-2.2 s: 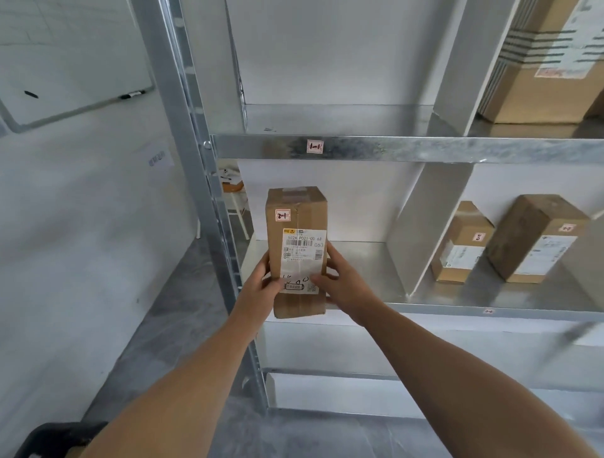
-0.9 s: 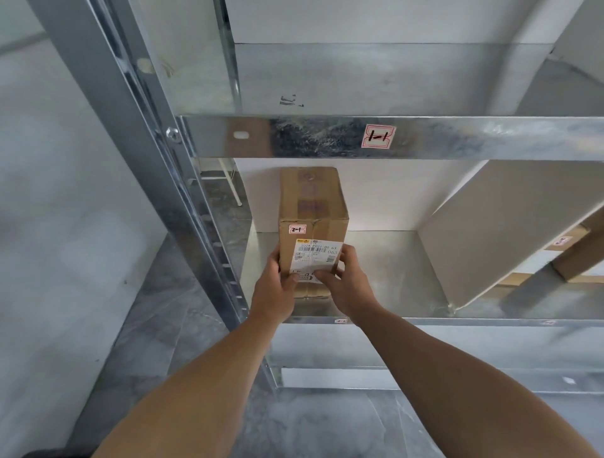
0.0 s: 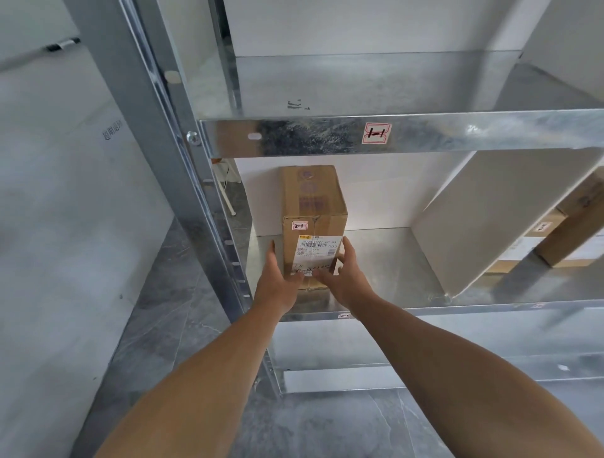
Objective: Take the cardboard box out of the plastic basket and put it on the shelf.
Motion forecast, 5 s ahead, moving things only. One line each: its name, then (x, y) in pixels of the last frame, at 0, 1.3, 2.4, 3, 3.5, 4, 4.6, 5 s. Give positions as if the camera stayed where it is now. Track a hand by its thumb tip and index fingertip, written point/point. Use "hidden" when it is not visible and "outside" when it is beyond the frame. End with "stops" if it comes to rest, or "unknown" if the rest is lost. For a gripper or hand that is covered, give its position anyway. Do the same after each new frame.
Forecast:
left hand: (309, 262)/(281, 238) (216, 450)/(164, 424) outside outside outside outside outside outside
right hand: (312, 273)/(339, 237) (271, 417)/(252, 364) outside outside outside outside outside outside

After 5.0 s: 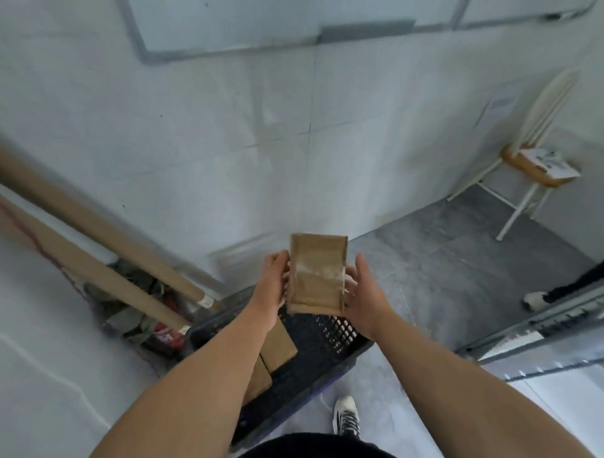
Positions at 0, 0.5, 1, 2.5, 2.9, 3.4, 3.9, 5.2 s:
narrow cardboard box with yellow-edged label: (317, 275) (362, 261) (485, 307) outside outside outside outside outside
left hand: (296, 243)/(299, 264) (331, 230)/(339, 241) (458, 294)/(452, 295) outside outside outside outside outside
right hand: (357, 257)/(330, 270) (402, 238)/(367, 243) (501, 329)/(490, 295) outside outside outside outside outside

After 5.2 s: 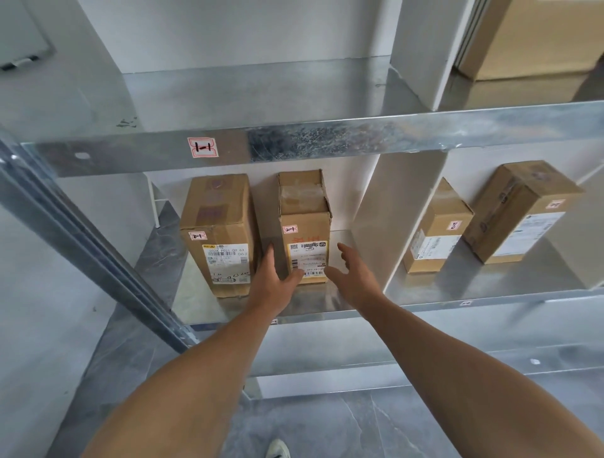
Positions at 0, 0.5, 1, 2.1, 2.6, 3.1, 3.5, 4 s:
left hand: (303, 267)/(273, 245) (296, 295)/(275, 264) (175, 357)/(157, 312) outside outside outside outside outside
right hand: (325, 266)/(340, 242) (338, 292)/(339, 273) (225, 344)/(225, 307) outside outside outside outside outside

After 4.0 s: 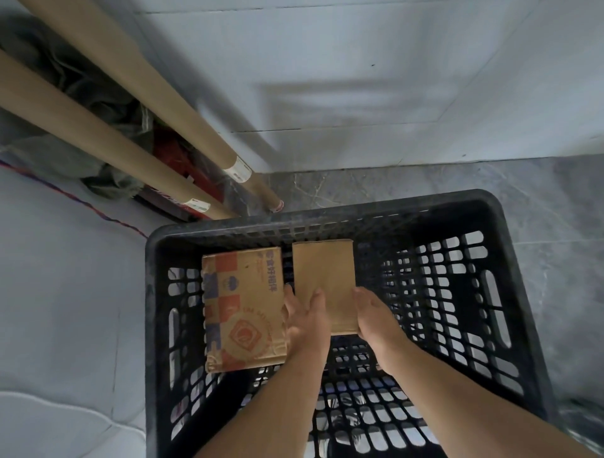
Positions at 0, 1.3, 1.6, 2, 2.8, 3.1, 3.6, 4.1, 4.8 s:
small plain cardboard box with white label: (325, 285) outside hidden hidden hidden hidden hidden hidden hidden

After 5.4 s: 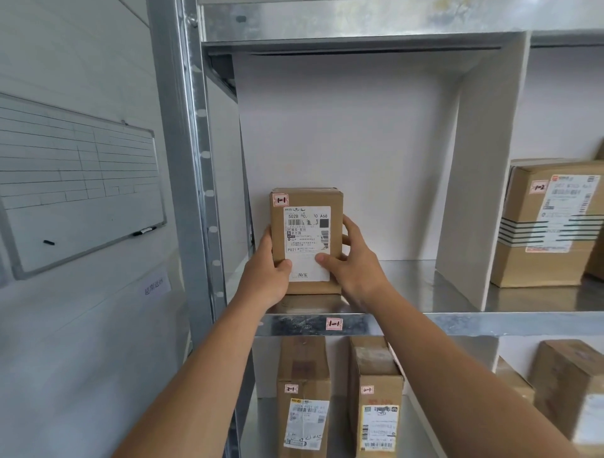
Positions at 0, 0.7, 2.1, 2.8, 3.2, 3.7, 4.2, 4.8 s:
small plain cardboard box with white label: (308, 241) (307, 236) (300, 252) stops
left hand: (287, 258)/(275, 221) (286, 255)/(276, 224) (73, 404)/(32, 348) unknown
right hand: (318, 255)/(338, 214) (317, 251)/(333, 213) (148, 373)/(145, 313) unknown

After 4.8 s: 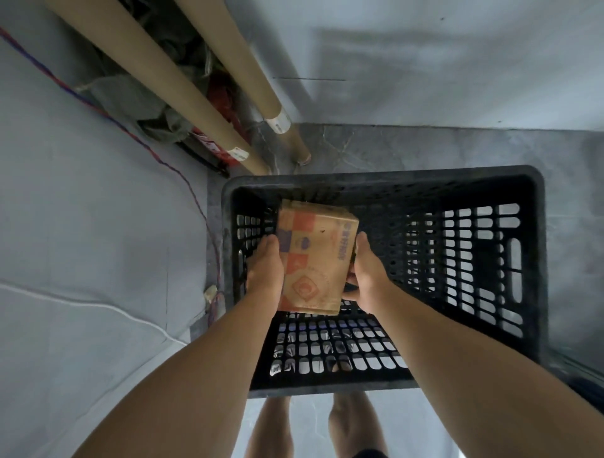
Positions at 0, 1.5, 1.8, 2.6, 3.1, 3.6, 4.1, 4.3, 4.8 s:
wide cardboard box with red and blue print: (314, 257) outside hidden hidden hidden hidden hidden hidden hidden

